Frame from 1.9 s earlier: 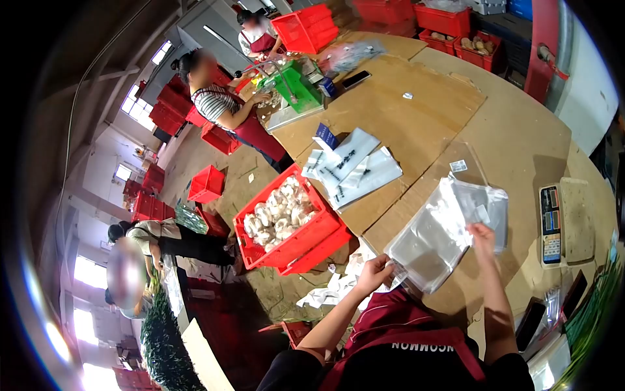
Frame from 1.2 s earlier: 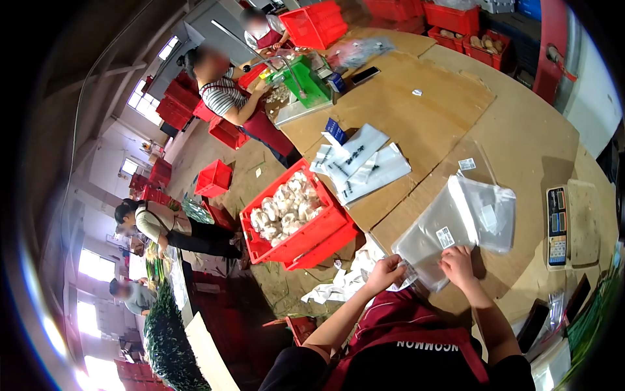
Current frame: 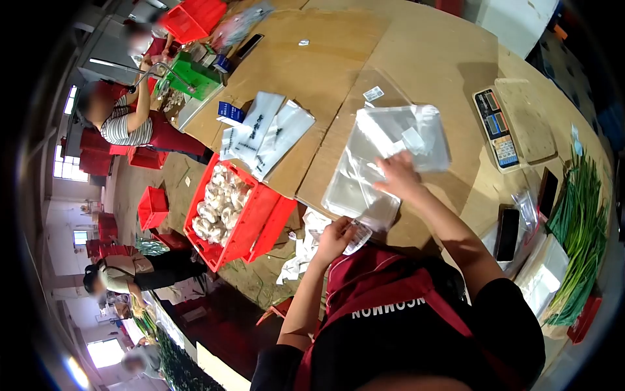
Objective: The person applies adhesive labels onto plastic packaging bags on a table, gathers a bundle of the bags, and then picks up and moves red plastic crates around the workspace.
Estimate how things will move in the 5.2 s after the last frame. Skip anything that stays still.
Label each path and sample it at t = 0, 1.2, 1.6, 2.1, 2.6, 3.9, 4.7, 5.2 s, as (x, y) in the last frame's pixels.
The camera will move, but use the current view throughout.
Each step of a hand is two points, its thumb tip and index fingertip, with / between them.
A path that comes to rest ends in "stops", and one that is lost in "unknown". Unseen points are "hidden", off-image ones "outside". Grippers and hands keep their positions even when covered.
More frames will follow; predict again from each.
strip of adhesive labels: (357, 237) (338, 235) (345, 233) (337, 230) (343, 232) (332, 235) (333, 232) (346, 229)
clear plastic bag: hidden (357, 179) (379, 152) (406, 135) (406, 135) hidden hidden hidden
clear plastic bag: hidden hidden hidden hidden hidden (359, 183) (400, 136) (406, 133)
left hand: (352, 229)/(353, 224) (334, 225)/(336, 224) (341, 222)/(340, 219) (337, 218)/(327, 222) (339, 221)/(337, 226) (330, 228)/(322, 231) (331, 224)/(330, 227) (343, 217)/(334, 225)
right hand: (378, 188)/(377, 160) (374, 200)/(375, 194) (385, 175)/(387, 169) (370, 187)/(377, 180) (375, 197)/(379, 191) (371, 186)/(373, 177) (431, 144)/(433, 138) (353, 218)/(356, 218)

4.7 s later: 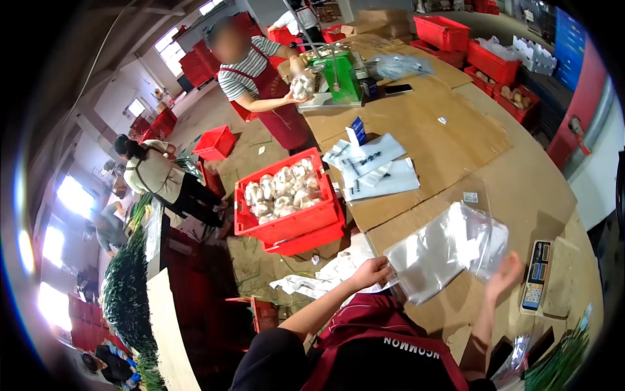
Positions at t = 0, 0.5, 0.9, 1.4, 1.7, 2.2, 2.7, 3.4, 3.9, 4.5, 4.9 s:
strip of adhesive labels: (389, 278) (399, 281) (385, 272) (386, 276) (374, 264) (369, 265) (378, 271) (377, 256) (384, 272) (387, 285) (389, 278)
clear plastic bag: hidden (423, 255) (423, 255) (423, 255) (423, 255) (423, 255) (423, 255) (426, 253) (485, 242) stops
left hand: (392, 270)/(389, 272) (406, 271)/(394, 273) (388, 266)/(382, 264) (388, 268)/(381, 270) (373, 258)/(369, 261) (369, 258)/(365, 263) (378, 264)/(376, 268) (375, 250)/(374, 255) (383, 264)/(383, 263) (393, 280)/(390, 276) (389, 271)/(389, 269)
right hand: (495, 258)/(498, 254) (409, 277)/(410, 278) (432, 273)/(443, 261) (425, 280)/(435, 259) (471, 214)/(456, 199) (467, 185)/(447, 176) (423, 270)/(430, 259) (424, 280)/(427, 280) (498, 261)/(501, 259) (397, 283)/(398, 284) (395, 275)/(396, 273)

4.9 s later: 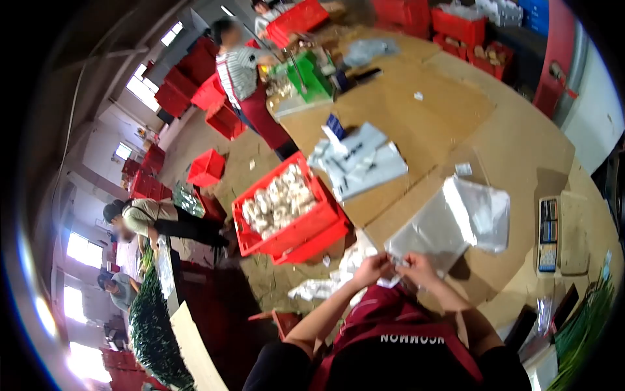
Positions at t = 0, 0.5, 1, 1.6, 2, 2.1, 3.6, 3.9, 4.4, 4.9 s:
strip of adhesive labels: (392, 272) (389, 272) (390, 277) (406, 270) (399, 260) (392, 265) (393, 271) (390, 271) (383, 273) (397, 277)
clear plastic bag: hidden hidden hidden hidden hidden hidden (431, 230) (431, 230) (480, 210) (481, 212)
left hand: (390, 265)/(391, 263) (395, 262)/(386, 261) (393, 268)/(391, 267) (410, 260)/(408, 259) (403, 251)/(395, 253) (399, 256)/(392, 255) (397, 262)/(389, 262) (390, 265)/(391, 263) (381, 266)/(380, 265) (403, 268)/(396, 271)
right hand: (397, 268)/(399, 265) (423, 241)/(429, 240) (432, 258)/(434, 255) (415, 266)/(418, 264) (421, 241)/(426, 242) (434, 236)/(445, 233) (422, 247)/(426, 245) (428, 261)/(431, 253) (491, 223)/(493, 222) (404, 273)/(407, 271)

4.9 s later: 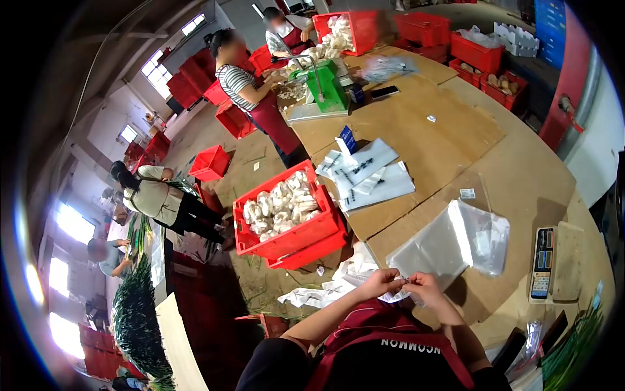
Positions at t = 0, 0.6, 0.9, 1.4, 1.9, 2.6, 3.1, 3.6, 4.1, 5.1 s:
strip of adhesive labels: (397, 290) (388, 283) (390, 288) (406, 292) (387, 283) (402, 289) (398, 292) (409, 295) (389, 283) (410, 295)
clear plastic bag: hidden hidden hidden (427, 252) (427, 252) (433, 250) (438, 251) (483, 236) (483, 236) hidden
left hand: (404, 282)/(397, 285) (389, 279)/(390, 277) (392, 284)/(394, 281) (407, 292)/(413, 284) (389, 276)/(385, 274) (401, 284)/(402, 283) (397, 286)/(398, 287) (411, 289)/(413, 287) (392, 277)/(387, 275) (411, 288)/(410, 288)
right hand: (405, 287)/(407, 286) (427, 274)/(434, 261) (430, 274)/(432, 273) (425, 282)/(427, 283) (439, 262)/(451, 252) (429, 275)/(432, 274) (441, 267)/(440, 271) (417, 292)/(420, 293) (443, 253)/(451, 249) (417, 285)/(420, 289)

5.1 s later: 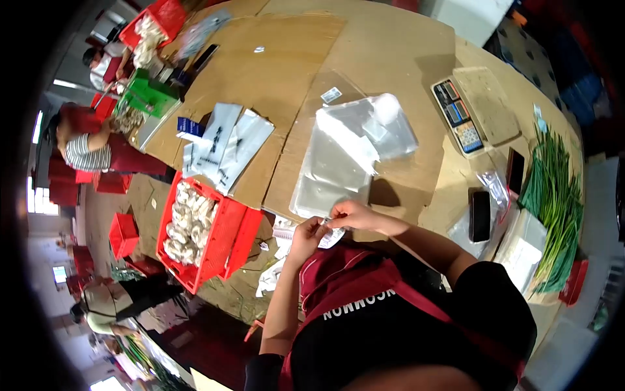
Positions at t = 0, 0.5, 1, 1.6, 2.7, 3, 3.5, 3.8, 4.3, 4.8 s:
strip of adhesive labels: (331, 234) (309, 239) (316, 235) (311, 242) (321, 233) (324, 234) (330, 239) (322, 226) (321, 218) (277, 268)
left hand: (328, 226)/(328, 226) (307, 233)/(303, 239) (315, 228)/(309, 236) (309, 235)/(305, 242) (319, 225)/(320, 225) (321, 227)/(322, 227) (328, 231)/(328, 230) (319, 220)/(315, 223) (316, 215)/(315, 217) (272, 269)/(269, 272)
right hand: (329, 222)/(336, 222) (349, 176)/(352, 162) (407, 149)/(410, 147) (343, 191)/(345, 190) (407, 136)/(410, 135) (384, 147)/(387, 143) (333, 232)/(335, 228) (326, 214)/(327, 211) (327, 195)/(330, 192) (337, 176)/(338, 156)

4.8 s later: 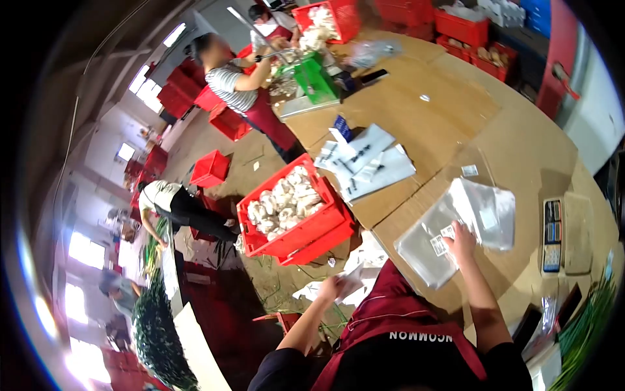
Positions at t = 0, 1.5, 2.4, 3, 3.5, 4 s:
strip of adhesive labels: (350, 283) (414, 281) (404, 289) (403, 281) (405, 284) (416, 279)
clear plastic bag: (433, 239) (436, 233) (487, 216) (487, 216) (487, 216) hidden
clear plastic bag: hidden hidden (439, 235) (439, 235) (439, 236) (484, 217)
left hand: (346, 282)/(341, 283) (418, 278)/(413, 279) (404, 279)/(406, 277) (408, 273)/(404, 276) (408, 273)/(409, 272) (419, 276)/(420, 271)
right hand: (445, 239)/(455, 224) (440, 262)/(443, 259) (532, 236)/(533, 235) (436, 243)/(439, 246) (441, 256)/(445, 259) (423, 275)/(427, 272)

